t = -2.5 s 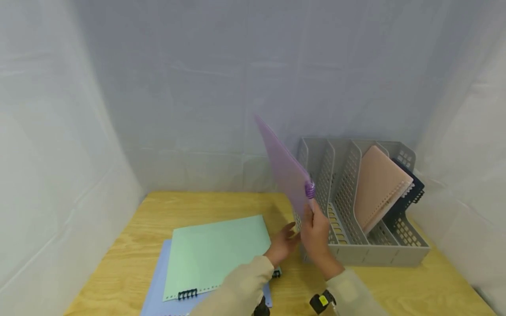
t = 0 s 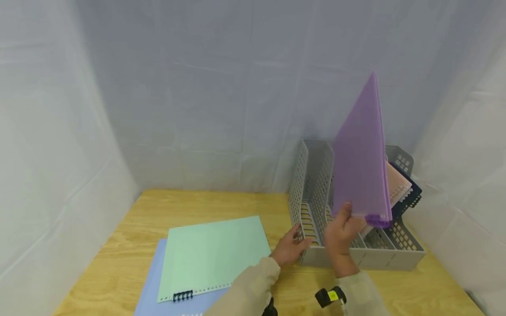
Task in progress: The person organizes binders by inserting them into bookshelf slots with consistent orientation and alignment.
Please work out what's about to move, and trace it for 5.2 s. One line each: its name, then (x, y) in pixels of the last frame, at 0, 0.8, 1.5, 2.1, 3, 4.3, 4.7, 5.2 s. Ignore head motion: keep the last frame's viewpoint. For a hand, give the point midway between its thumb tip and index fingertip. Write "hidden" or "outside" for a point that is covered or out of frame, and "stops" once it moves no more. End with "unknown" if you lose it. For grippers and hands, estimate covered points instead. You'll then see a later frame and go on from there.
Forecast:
purple binder: (361, 160) (357, 164) (355, 168) (353, 167) (348, 174) (346, 181) (350, 183) (354, 185)
right hand: (344, 197) (345, 200) (333, 214) (333, 205) (332, 206) (328, 208) (332, 208) (336, 207)

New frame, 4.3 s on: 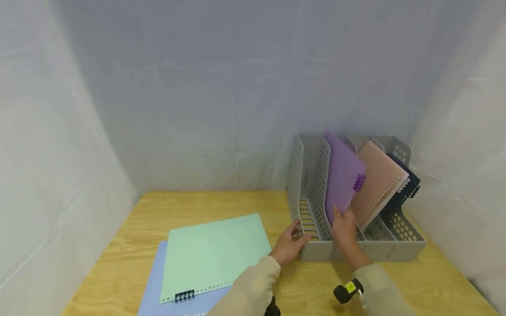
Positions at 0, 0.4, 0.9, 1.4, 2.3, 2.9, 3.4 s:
purple binder: (343, 176) (348, 177) (352, 179) stops
left hand: (295, 224) (295, 224) (295, 224) (295, 224) (287, 225) (275, 232) (248, 250)
right hand: (327, 203) (331, 203) (334, 201) (339, 201) (352, 202) (324, 207) (280, 227)

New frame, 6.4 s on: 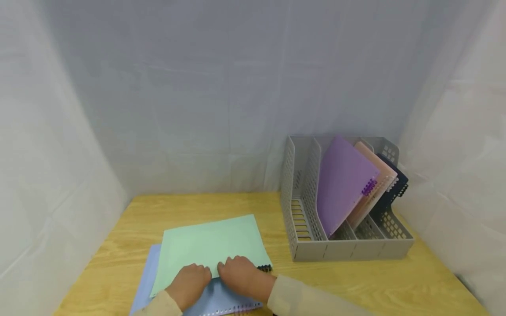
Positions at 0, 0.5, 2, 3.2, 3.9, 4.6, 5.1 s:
mint green binder: (210, 249) (212, 242) (237, 205) (253, 168) (296, 154) (330, 142) (344, 140)
left hand: (200, 275) (202, 261) (222, 222) (267, 228) (291, 230) stops
right hand: (219, 270) (222, 254) (259, 210) (287, 199) (307, 194) (326, 192) (336, 197)

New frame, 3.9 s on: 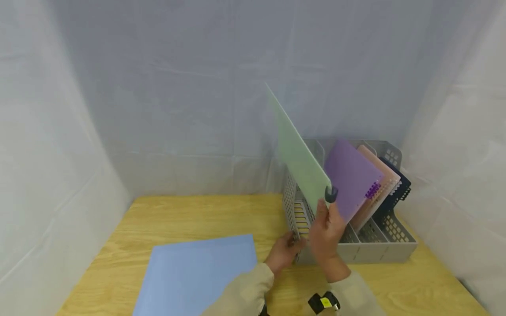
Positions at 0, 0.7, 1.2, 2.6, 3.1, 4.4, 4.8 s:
mint green binder: (300, 156) (335, 144) (349, 143) (345, 157) (342, 163) (337, 170) (337, 169)
right hand: (311, 196) (331, 194) (341, 199) (337, 197) (335, 196) (327, 200) (327, 196)

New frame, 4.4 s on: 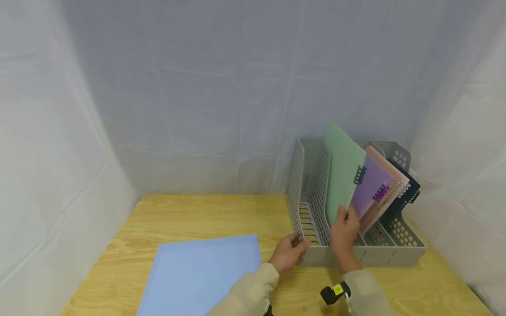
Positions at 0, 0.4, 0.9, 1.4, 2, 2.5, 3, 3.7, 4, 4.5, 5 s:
mint green binder: (343, 171) (343, 170) (351, 169) (348, 173) (348, 176) (351, 181) stops
right hand: (332, 201) (333, 198) (339, 197) (333, 200) (336, 205) (339, 208) (339, 210) (344, 212) (345, 213) (341, 210) (345, 209)

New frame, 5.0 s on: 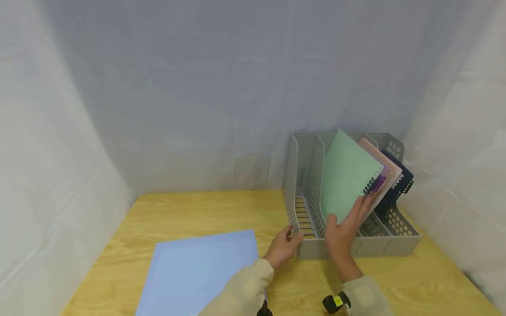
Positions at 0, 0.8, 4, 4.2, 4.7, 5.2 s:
light blue binder: (202, 274) (202, 274) (206, 260) (209, 258) (220, 248) (228, 238)
left hand: (289, 225) (256, 235) unknown
right hand: (340, 203) (294, 210) (233, 280) (237, 276) (242, 248) (251, 234)

